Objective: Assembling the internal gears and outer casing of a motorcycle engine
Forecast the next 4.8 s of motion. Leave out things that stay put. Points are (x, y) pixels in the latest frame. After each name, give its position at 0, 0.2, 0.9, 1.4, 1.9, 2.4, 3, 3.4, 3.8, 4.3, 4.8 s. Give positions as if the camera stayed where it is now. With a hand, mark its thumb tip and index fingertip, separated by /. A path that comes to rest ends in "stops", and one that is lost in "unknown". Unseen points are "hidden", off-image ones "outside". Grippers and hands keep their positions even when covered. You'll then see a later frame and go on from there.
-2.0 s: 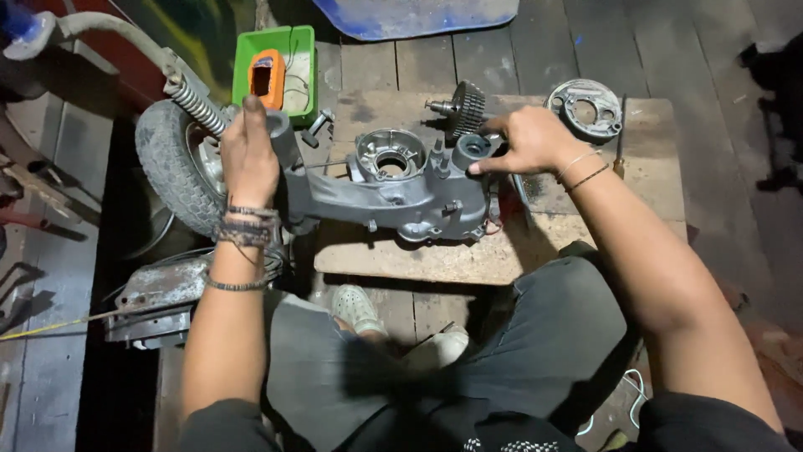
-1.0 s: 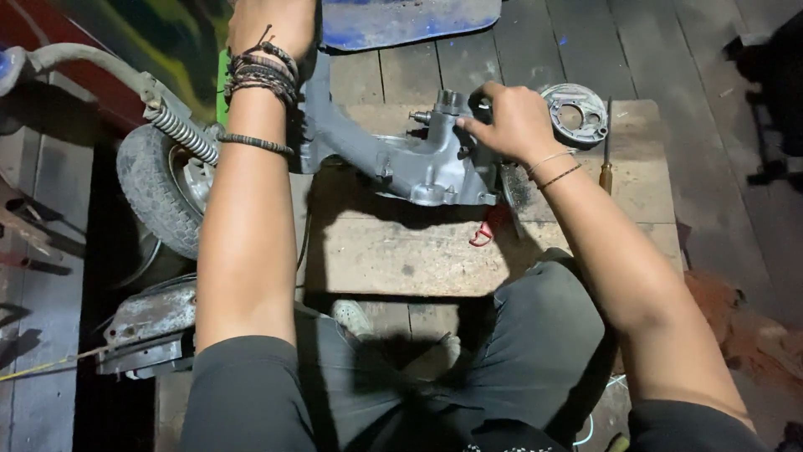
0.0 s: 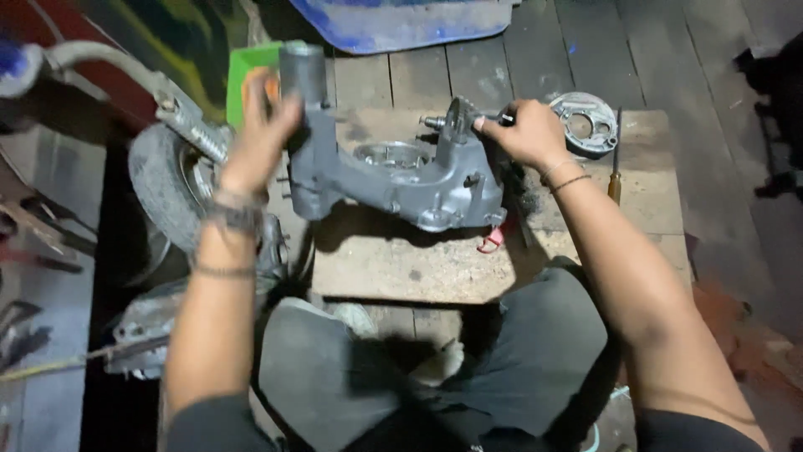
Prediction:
grey aluminium engine crankcase half: (383, 176) (379, 180) (341, 223) (338, 193) (347, 168) (353, 172) (350, 182) (364, 228) (384, 232) (389, 218) (387, 215)
small flat metal scraper: (494, 119) (485, 120) (426, 125) (423, 119) (470, 91) hidden hidden hidden hidden hidden hidden
left hand: (297, 101)/(276, 69) (302, 144)/(303, 121) (222, 204)/(237, 191) (231, 137)/(207, 136) (239, 76)/(204, 80) (235, 84)/(208, 83) (235, 130)/(251, 120) (215, 134)/(254, 129) (244, 120)/(275, 125) (253, 118)/(281, 131) (272, 116)/(291, 124)
right hand: (471, 120)/(517, 133) (471, 128)/(496, 141) (410, 134)/(445, 135) (397, 126)/(424, 124) (472, 94)/(479, 101) (423, 162)/(451, 132) (454, 192)/(468, 165) (471, 220)/(494, 208) (492, 214)/(511, 213) (483, 195)/(491, 190) (473, 185)/(487, 181)

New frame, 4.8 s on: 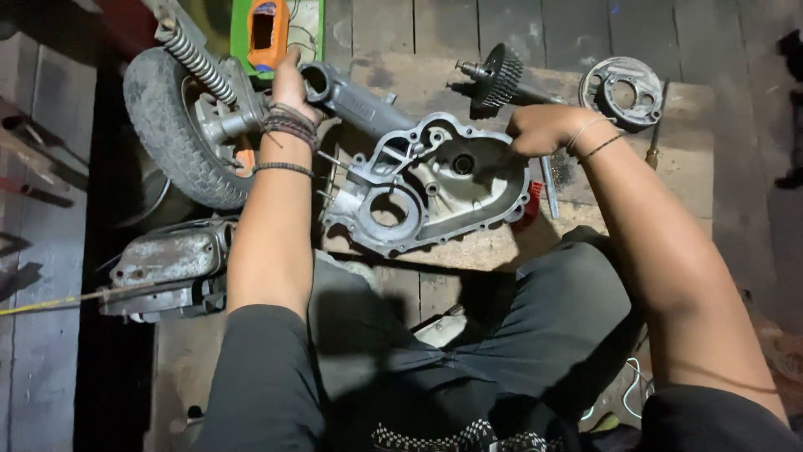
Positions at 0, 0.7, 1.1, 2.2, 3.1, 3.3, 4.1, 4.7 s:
grey aluminium engine crankcase half: (417, 173) (408, 173) (410, 181) (429, 151) (440, 131) (438, 132) (436, 129) (432, 136)
small flat metal scraper: hidden hidden hidden hidden hidden hidden (531, 40) (454, 54)
left hand: (297, 47)/(316, 59) (365, 133)/(343, 104) (289, 135)/(257, 142) (309, 83)/(299, 111) (415, 149)/(389, 83) (416, 147)/(391, 91) (427, 144)/(394, 84) (421, 142)/(399, 82)
right hand: (514, 149)/(531, 145) (474, 115)/(486, 122) (482, 130)/(508, 135) (510, 112)/(520, 106) (492, 95)/(505, 102) (496, 100)/(501, 103) (539, 36)/(536, 53) (449, 60)/(455, 59)

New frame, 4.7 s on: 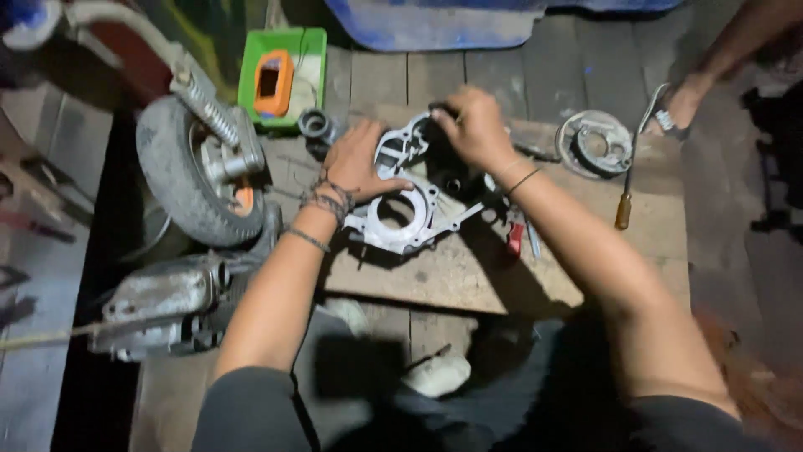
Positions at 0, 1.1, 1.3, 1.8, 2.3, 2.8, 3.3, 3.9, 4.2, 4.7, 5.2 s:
small flat metal scraper: (440, 110) (434, 115) (421, 120) (442, 87) (418, 121) (444, 88) (432, 114) (410, 124) (414, 123) (443, 95) (424, 113)
right hand: (436, 116)/(442, 115) (441, 116)/(445, 116) (420, 122)/(430, 118) (442, 81)/(455, 89) (423, 123)/(430, 118) (445, 89)/(454, 89) (437, 123)/(447, 117) (416, 119)/(415, 120) (422, 128)/(422, 119) (447, 97)/(455, 97) (428, 120)/(435, 115)

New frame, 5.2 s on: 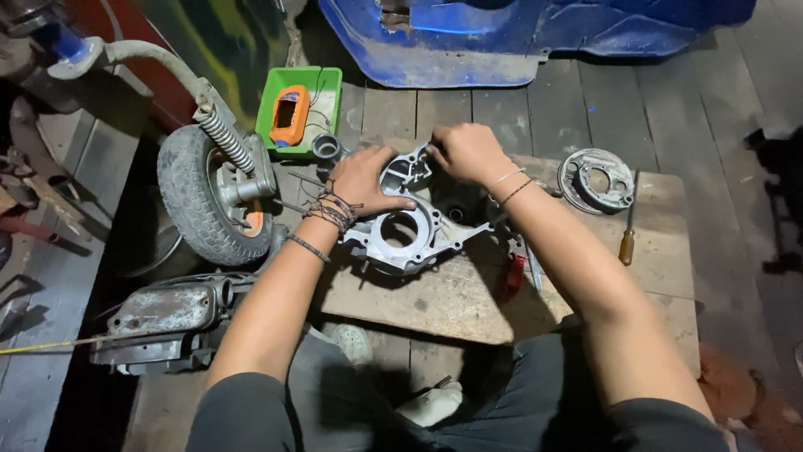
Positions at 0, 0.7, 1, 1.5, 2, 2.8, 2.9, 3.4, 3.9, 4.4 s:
small flat metal scraper: (432, 146) (430, 142) (430, 147) (428, 143) (449, 122) (437, 138) (445, 128) (455, 114) (426, 149) (426, 149)
left hand: (412, 207)/(396, 161) (410, 206)/(395, 159) (412, 207)/(397, 161) (413, 208)/(399, 162) (418, 201)/(408, 146) (418, 196)/(392, 146) (418, 199)/(388, 152) (417, 201)/(391, 153) stops
right hand: (435, 152)/(442, 148) (433, 147)/(437, 141) (437, 146)/(435, 141) (431, 144)/(438, 140) (447, 113)/(463, 123) (439, 140)/(451, 135) (445, 123)/(458, 118) (463, 114)/(466, 108) (430, 156)/(439, 146) (432, 154)/(435, 149)

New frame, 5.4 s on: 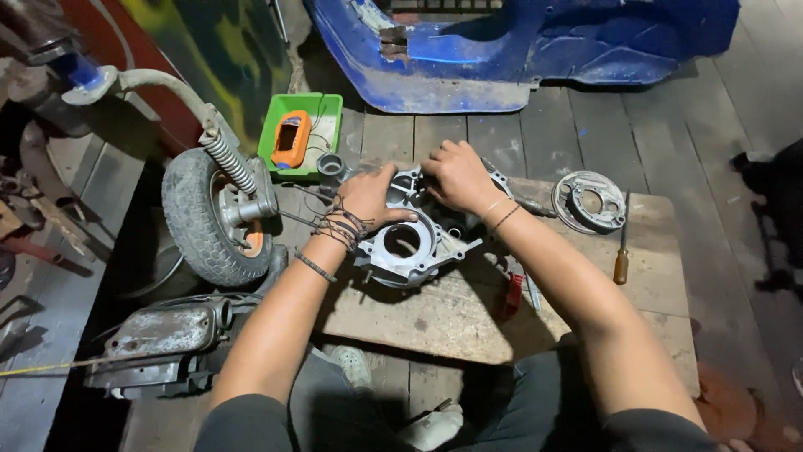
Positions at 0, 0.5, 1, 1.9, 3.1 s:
small flat metal scraper: (423, 176) (423, 173) (419, 173) (445, 144) (424, 174)
right hand: (430, 191)/(429, 173) (430, 188)/(428, 172) (427, 189)/(425, 174) (447, 141)/(466, 143) (429, 186)/(428, 172)

